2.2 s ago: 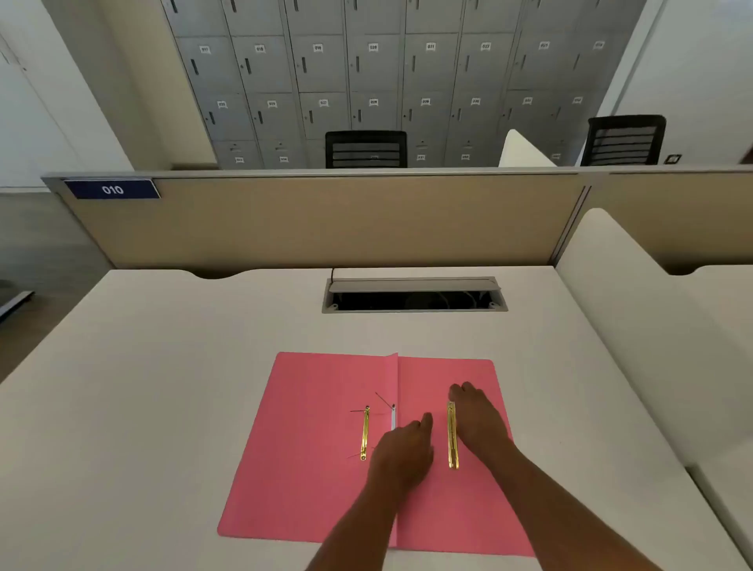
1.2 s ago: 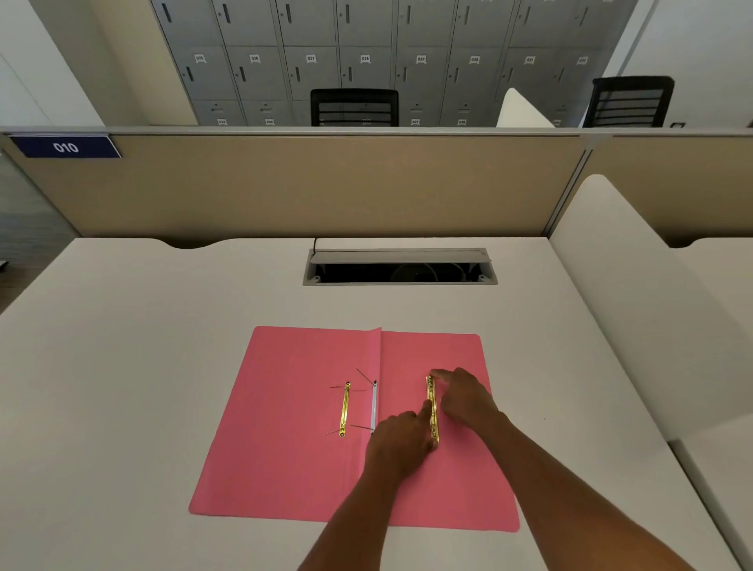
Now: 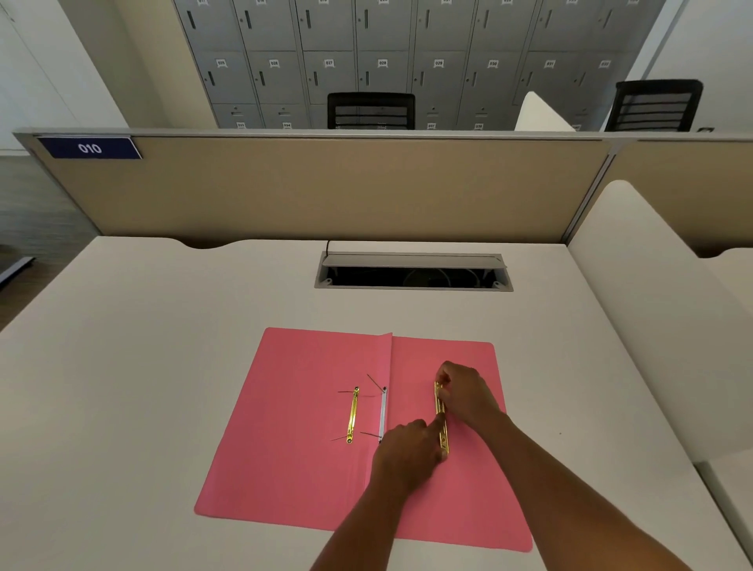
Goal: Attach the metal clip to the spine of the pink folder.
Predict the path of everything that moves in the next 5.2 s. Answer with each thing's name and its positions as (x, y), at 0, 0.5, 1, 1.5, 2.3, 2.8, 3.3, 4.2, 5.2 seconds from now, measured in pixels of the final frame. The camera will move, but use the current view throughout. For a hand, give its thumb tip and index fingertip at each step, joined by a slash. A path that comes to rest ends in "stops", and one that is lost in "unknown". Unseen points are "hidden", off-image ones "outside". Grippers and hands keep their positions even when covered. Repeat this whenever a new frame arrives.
gold metal clip bar: (441, 417) (435, 414) (391, 391) (353, 398) (358, 409) (360, 409) (362, 410) (365, 408) (375, 409)
left hand: (440, 448)/(440, 410) (429, 414)/(427, 394) (386, 389)/(387, 389) (352, 397)/(355, 405) (357, 405)/(360, 413) (358, 405)/(361, 411) (360, 406)/(362, 414) (362, 405)/(363, 415) (371, 410)/(371, 411)
right hand: (442, 392)/(438, 385) (438, 385)/(439, 373) (397, 366)/(399, 351) (384, 402)/(374, 395) (367, 444)/(364, 441) (368, 443)/(364, 441) (381, 437)/(369, 431) (371, 393)/(362, 389) (384, 406)/(381, 413)

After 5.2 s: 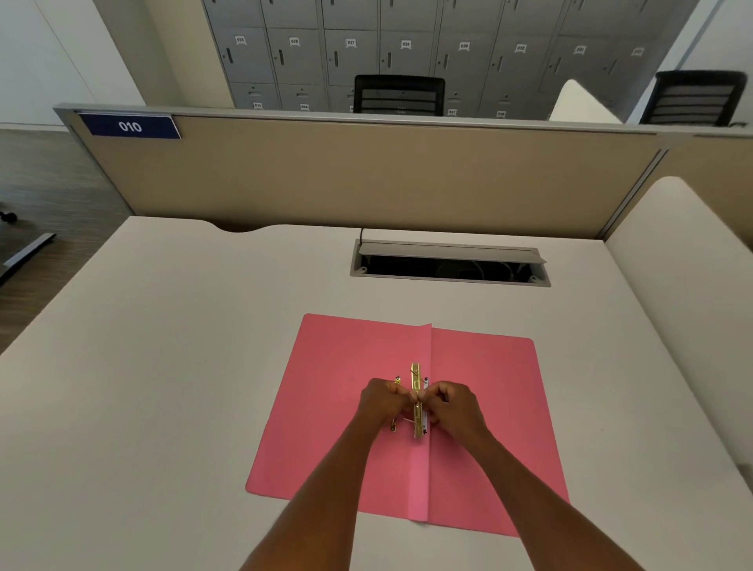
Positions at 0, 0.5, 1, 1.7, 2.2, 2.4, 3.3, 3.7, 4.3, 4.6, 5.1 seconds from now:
left hand: (412, 401)/(411, 403) (411, 407)/(412, 408) (419, 407)/(412, 410) (424, 405)/(413, 405) (423, 403)/(409, 392) (424, 402)/(408, 390) (419, 394)/(425, 381) (415, 392)/(422, 383) stops
right hand: (424, 398)/(422, 405) (426, 405)/(426, 411) (429, 411)/(432, 410) (426, 383)/(420, 377) (424, 377)/(422, 372) (422, 377)/(421, 372) (425, 377)/(425, 375) (433, 375)/(432, 374) (429, 372)/(428, 370) (430, 373)/(431, 370) (428, 411)/(432, 414)

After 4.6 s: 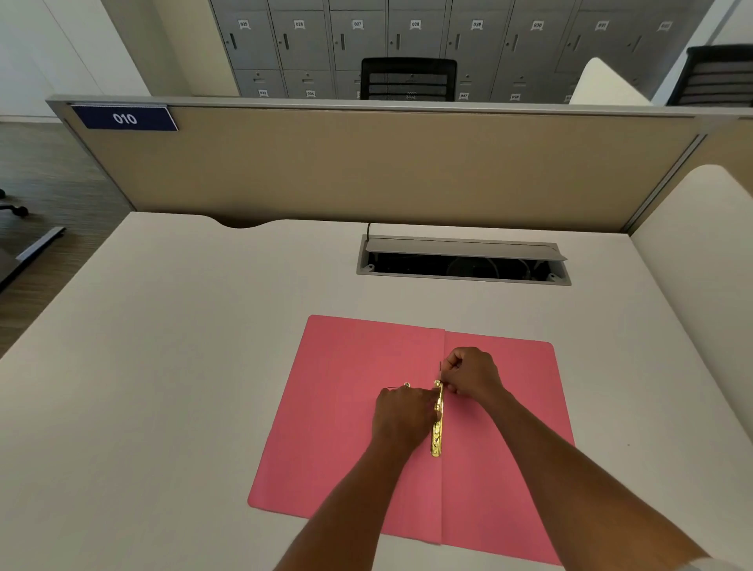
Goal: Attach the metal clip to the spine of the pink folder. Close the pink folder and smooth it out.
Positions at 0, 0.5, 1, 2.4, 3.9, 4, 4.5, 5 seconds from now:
left hand: (429, 402)/(436, 393) (434, 406)/(437, 395) (436, 409)/(440, 395) (432, 431)/(430, 409) (435, 431)/(434, 401) (436, 432)/(435, 401) (411, 419)/(408, 383) (339, 400)/(311, 372)
right hand: (445, 380)/(446, 377) (443, 421)/(448, 425) (447, 452)/(443, 451) (451, 464)/(437, 457) (478, 432)/(501, 399) stops

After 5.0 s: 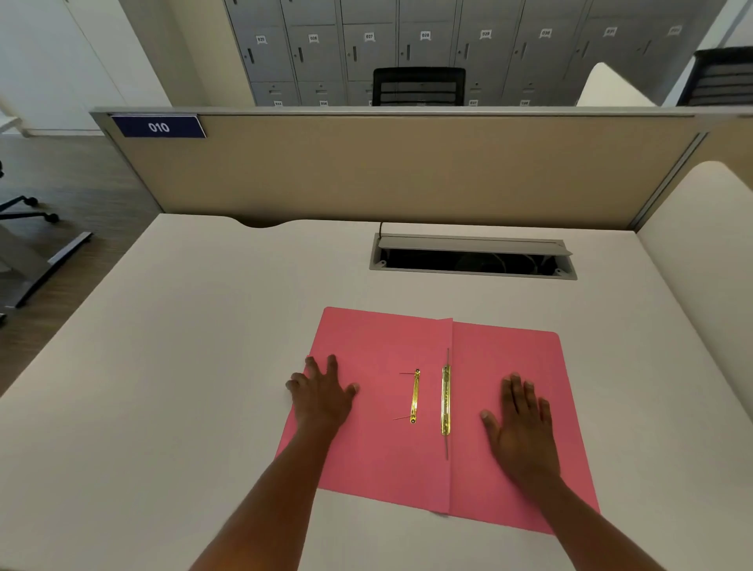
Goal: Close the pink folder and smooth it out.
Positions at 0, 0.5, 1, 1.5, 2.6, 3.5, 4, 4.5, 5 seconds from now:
pink folder: (438, 414) (438, 414) (442, 414) (442, 414) (517, 419) (516, 421) stops
left hand: (354, 383)/(328, 358) (332, 365)/(308, 360) (321, 351)/(306, 364) (335, 331)/(332, 338) (579, 376)/(535, 337) (572, 443)/(542, 404) (530, 430)/(527, 397) (457, 393)/(437, 374) (452, 392)/(441, 394)
right hand: (489, 410)/(512, 382) (488, 411)/(512, 381) (489, 411)/(512, 382) (488, 412)/(512, 380) (532, 418)/(552, 385) (589, 417)/(592, 387) (577, 410)/(600, 388) (569, 412)/(601, 388) (571, 413)/(597, 390)

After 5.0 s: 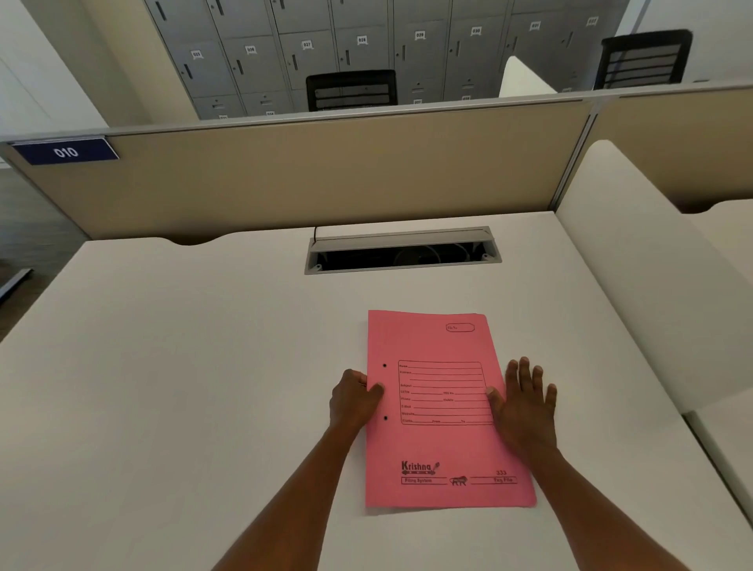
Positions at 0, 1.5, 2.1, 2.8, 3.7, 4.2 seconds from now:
pink folder: (440, 406) (281, 352) (251, 300) stops
left hand: (381, 385)/(371, 388) (222, 347)/(216, 337) (206, 301)/(202, 294) (214, 294)/(204, 284) (255, 303)/(246, 281) (251, 293)/(243, 271)
right hand: (494, 389)/(517, 363) (318, 341)/(326, 316) (284, 293)/(297, 272) (288, 293)/(307, 271) (268, 300)/(284, 276) (267, 293)/(283, 270)

